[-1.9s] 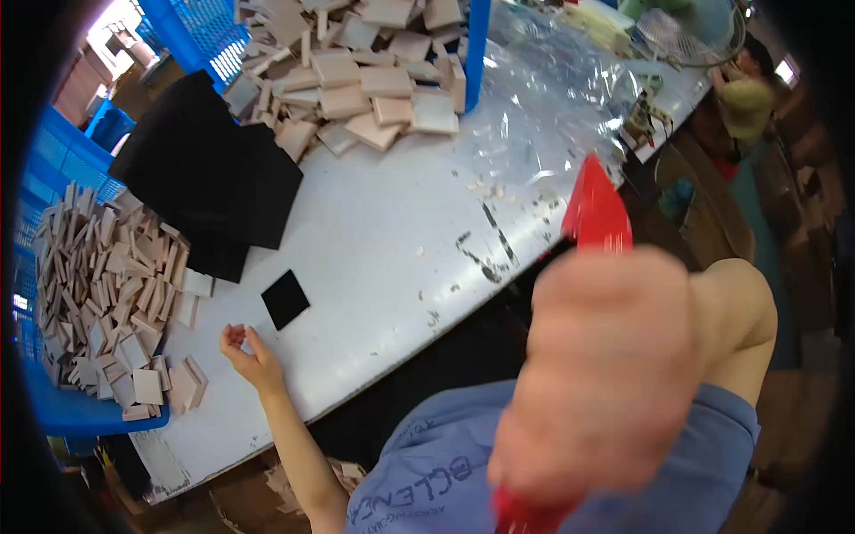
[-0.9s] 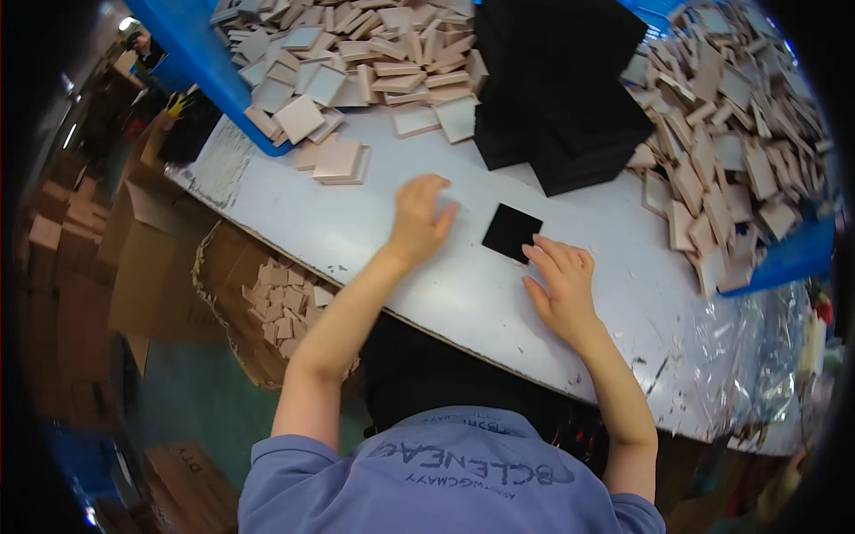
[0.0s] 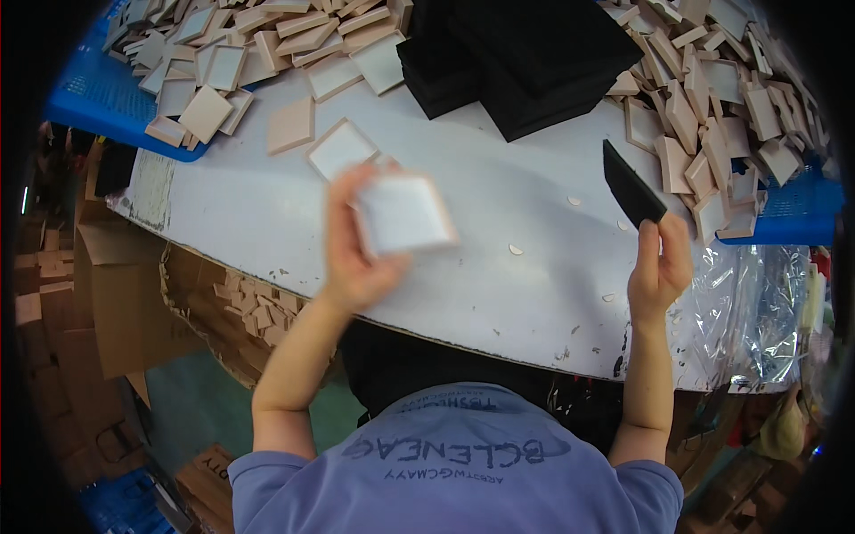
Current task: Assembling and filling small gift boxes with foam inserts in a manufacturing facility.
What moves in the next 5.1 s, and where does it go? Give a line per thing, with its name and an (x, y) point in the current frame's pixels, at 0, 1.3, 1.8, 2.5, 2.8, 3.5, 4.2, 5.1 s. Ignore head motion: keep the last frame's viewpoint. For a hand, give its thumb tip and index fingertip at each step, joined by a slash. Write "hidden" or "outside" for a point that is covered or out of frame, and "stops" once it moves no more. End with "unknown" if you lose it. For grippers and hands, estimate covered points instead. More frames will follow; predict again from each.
black foam insert: (631, 186) (456, 266) (479, 251) hidden hidden hidden hidden hidden
pink box base: (403, 214) (463, 272) (486, 258) (453, 268) hidden hidden hidden hidden
pink box lid: hidden hidden (585, 225) (477, 262) (485, 262) (478, 264) (492, 262) (492, 262)
left hand: (411, 261)/(364, 171) (445, 303)/(465, 240) (472, 292)/(497, 247) (474, 288)/(453, 223) (470, 293)/(476, 232) (485, 304)/(470, 231) (426, 144)/(403, 91) (435, 100)/(429, 98)
right hand: (635, 226)/(638, 203) (655, 218)/(665, 194) (598, 229)/(602, 216) (485, 305)/(471, 245) (489, 303)/(473, 250) (488, 275)/(476, 227) (461, 96)/(445, 61) (463, 118)/(457, 80)

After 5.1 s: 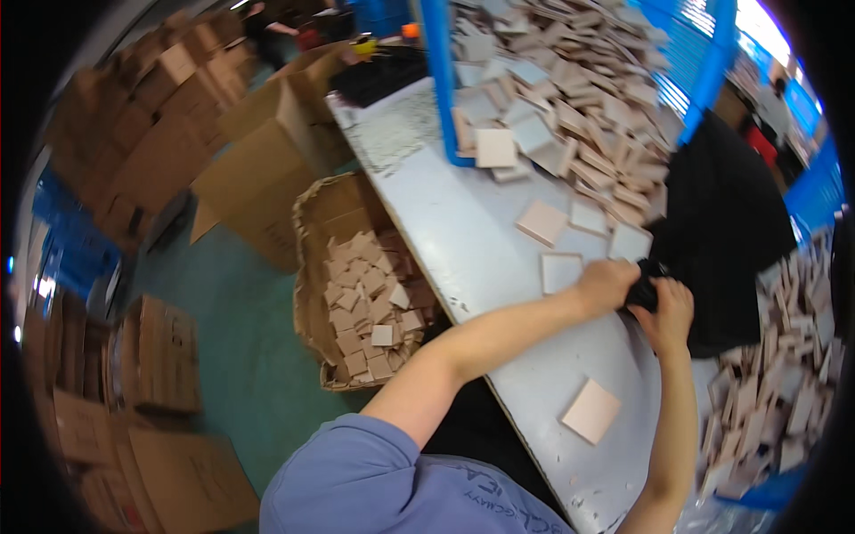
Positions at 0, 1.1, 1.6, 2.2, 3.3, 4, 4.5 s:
pink box base: (561, 274) (566, 278) (592, 407) (598, 419) (589, 418) hidden hidden
black foam insert: hidden (654, 271) (609, 413) (598, 421) (592, 418) hidden hidden
pink box lid: hidden hidden hidden hidden (666, 411) (581, 409) (585, 409)
left hand: (630, 285)/(628, 280) (547, 303)/(550, 291) (568, 434)/(577, 409) (570, 446)/(597, 424) (562, 441)/(605, 409) (553, 430)/(599, 386) (547, 237)/(540, 198)
right hand: (634, 308)/(651, 283) (656, 290)/(655, 286) (595, 445)/(598, 433) (705, 442)/(707, 447) (647, 433)/(681, 402) (566, 446)/(584, 401) (638, 302)/(645, 283)

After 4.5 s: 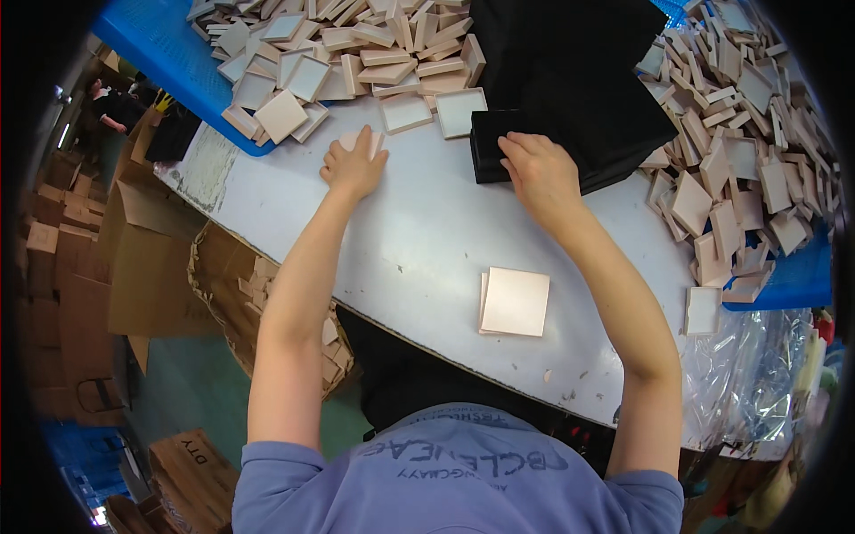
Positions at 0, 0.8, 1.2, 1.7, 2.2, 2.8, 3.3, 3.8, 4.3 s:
pink box base: (359, 144) (517, 298) (522, 299) (520, 303) hidden hidden hidden hidden hidden
black foam insert: (500, 133) (517, 295) (520, 298) (518, 302) hidden hidden hidden hidden hidden
pink box lid: hidden hidden (684, 198) (578, 270) (510, 311) (522, 308) hidden hidden hidden
pink box base: (461, 112) (461, 112) (461, 112) (461, 112) (461, 112) (454, 118) (529, 291) (525, 307) (525, 303)
black foam insert: hidden hidden hidden hidden hidden (501, 141) (509, 137) (519, 304) (526, 302)
left hand: (388, 157)/(361, 127) (516, 338)/(500, 246) (513, 336)/(524, 283) (507, 338)/(519, 286) (498, 342)/(522, 278) (444, 149)/(439, 134) (494, 310)/(487, 304) (508, 346)/(508, 284) (510, 338)/(531, 308)
right hand: (506, 165)/(502, 142) (531, 334)/(524, 320) (664, 203)/(685, 186) (583, 297)/(595, 240) (507, 347)/(501, 305) (501, 180)/(498, 148) (543, 170)/(541, 158) (526, 342)/(521, 325) (661, 247)/(664, 236)

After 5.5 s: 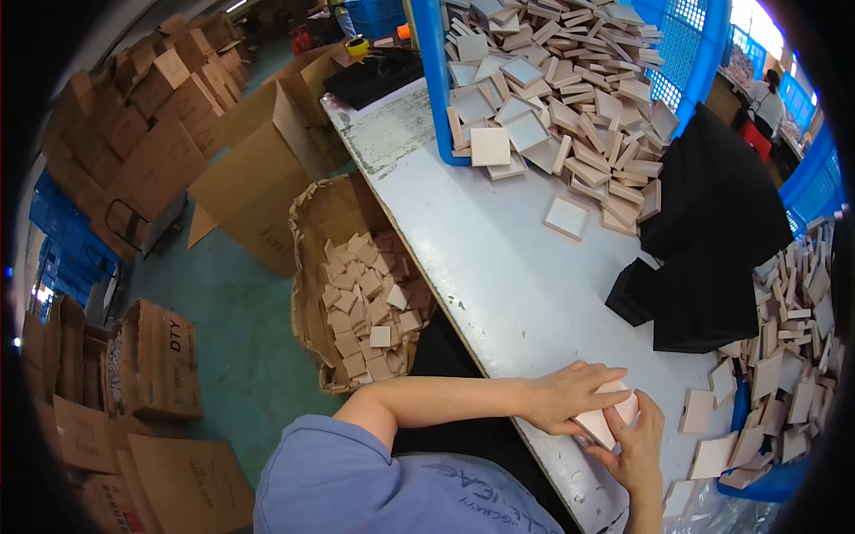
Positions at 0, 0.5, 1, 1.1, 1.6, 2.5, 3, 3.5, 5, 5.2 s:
pink box base: (566, 218) (566, 218) (567, 233) (593, 259) (614, 392) (614, 406) (615, 406) hidden hidden hidden
black foam insert: hidden hidden (637, 282) (638, 281) (631, 387) (606, 406) (605, 405) hidden hidden hidden
pink box lid: hidden hidden hidden hidden hidden (672, 392) (654, 392) (601, 410) hidden hidden
left hand: (577, 435)/(628, 388) (586, 367)/(614, 320) (547, 258)/(544, 251) (563, 293)/(560, 284) (583, 432)/(600, 398) (577, 428)/(605, 419) (575, 428)/(610, 403) (557, 430)/(613, 403) (490, 96)/(461, 80) (499, 91)/(471, 82)
right hand: (586, 453)/(608, 406) (636, 393)/(657, 356) (639, 300)/(640, 298) (647, 298)/(648, 296) (623, 423)/(627, 408) (662, 417)/(699, 387) (635, 429)/(667, 386) (581, 451)/(598, 409) (613, 340)/(636, 308) (610, 344)/(635, 311)

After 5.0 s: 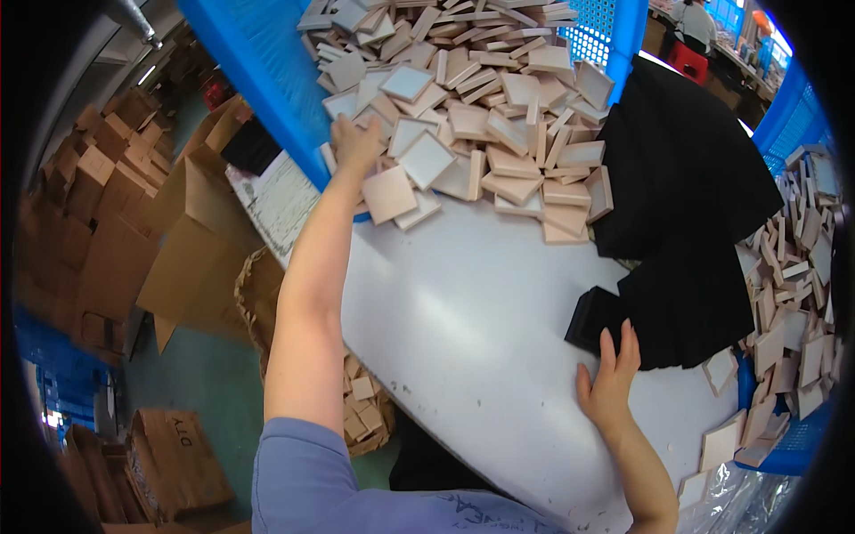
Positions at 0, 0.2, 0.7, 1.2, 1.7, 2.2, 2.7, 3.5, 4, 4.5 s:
pink box base: hidden hidden hidden hidden (443, 294) (542, 453) (539, 443) (532, 450) hidden hidden
black foam insert: hidden hidden hidden hidden (599, 306) (643, 317) (544, 441) hidden hidden hidden
pink box base: hidden hidden (523, 359) (523, 359) (523, 359) (523, 359) (523, 359) (523, 359) (523, 359) (554, 443)
left hand: (385, 120)/(350, 111) (396, 109)/(364, 107) (474, 134)/(462, 138) (526, 249)/(522, 220) (464, 317)/(453, 280) (530, 472)/(541, 426) (529, 471)/(554, 418) (536, 464)/(556, 424) (529, 455)/(553, 400) (526, 457)/(563, 412)
right hand: (588, 365)/(607, 331) (586, 369)/(606, 335) (586, 360)/(605, 326) (595, 350)/(608, 319) (608, 326)/(612, 309) (649, 356)/(649, 346) (548, 474)/(548, 468) (565, 467)/(569, 430) (556, 462)/(562, 426) (602, 316)/(605, 311)

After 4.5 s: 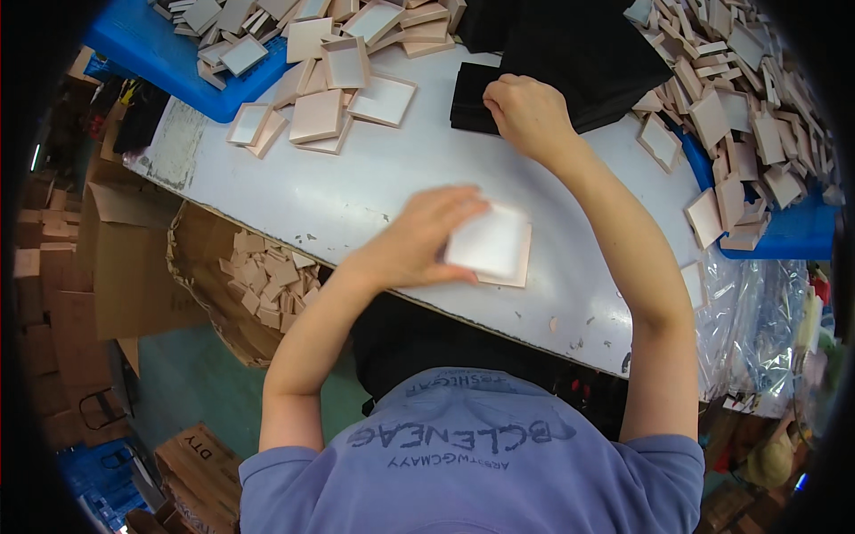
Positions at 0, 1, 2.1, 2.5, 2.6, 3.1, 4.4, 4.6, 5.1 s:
pink box base: (486, 240) (502, 247) (463, 260) hidden hidden hidden hidden hidden hidden
black foam insert: (478, 91) (502, 247) hidden hidden hidden hidden hidden hidden hidden
pink box lid: (659, 142) (660, 132) (500, 249) (496, 256) (494, 256) (494, 256) hidden hidden hidden
pink box base: (382, 100) (382, 100) (382, 100) (382, 100) (382, 100) (388, 124) (504, 247) stops
black foam insert: hidden hidden hidden hidden hidden (474, 97) (505, 246) stops
pink box lid: (704, 219) (704, 219) (704, 219) (704, 219) (704, 219) (704, 219) (704, 219) (697, 213) (568, 213)
left hand: (467, 275)/(482, 204) (491, 290)/(489, 224) (490, 298)/(469, 201) (480, 298)/(489, 215) (473, 277)/(467, 196) (393, 163)/(379, 161) (494, 292)/(478, 201) (488, 287)/(500, 229) (490, 286)/(480, 209)
right hand: (489, 103)/(492, 99) (623, 161)/(630, 149) (523, 291)/(505, 238) (525, 301)/(493, 260) (525, 289)/(495, 240) (485, 113)/(488, 111) (533, 281)/(528, 260) (674, 219)/(684, 203) (585, 252)/(588, 195)

